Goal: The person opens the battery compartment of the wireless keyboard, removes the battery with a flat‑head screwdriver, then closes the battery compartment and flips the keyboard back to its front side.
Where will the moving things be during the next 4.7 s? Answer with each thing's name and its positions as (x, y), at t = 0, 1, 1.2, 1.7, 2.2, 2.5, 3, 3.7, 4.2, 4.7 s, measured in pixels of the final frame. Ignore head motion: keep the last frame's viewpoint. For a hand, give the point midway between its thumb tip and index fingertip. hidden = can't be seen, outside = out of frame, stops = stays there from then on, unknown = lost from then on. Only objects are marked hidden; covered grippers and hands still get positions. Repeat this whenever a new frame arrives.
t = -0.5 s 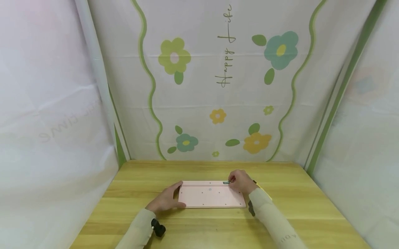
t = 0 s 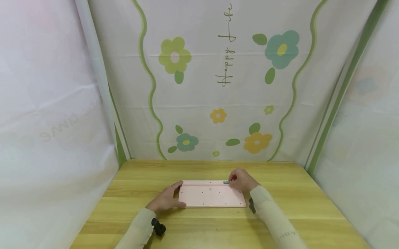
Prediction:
small green battery: (228, 182) (226, 175) (223, 174) (217, 174) stops
right hand: (230, 185) (228, 176) (225, 175) (220, 175) (220, 178) (221, 179) (221, 179) (233, 173) (236, 178) (237, 180)

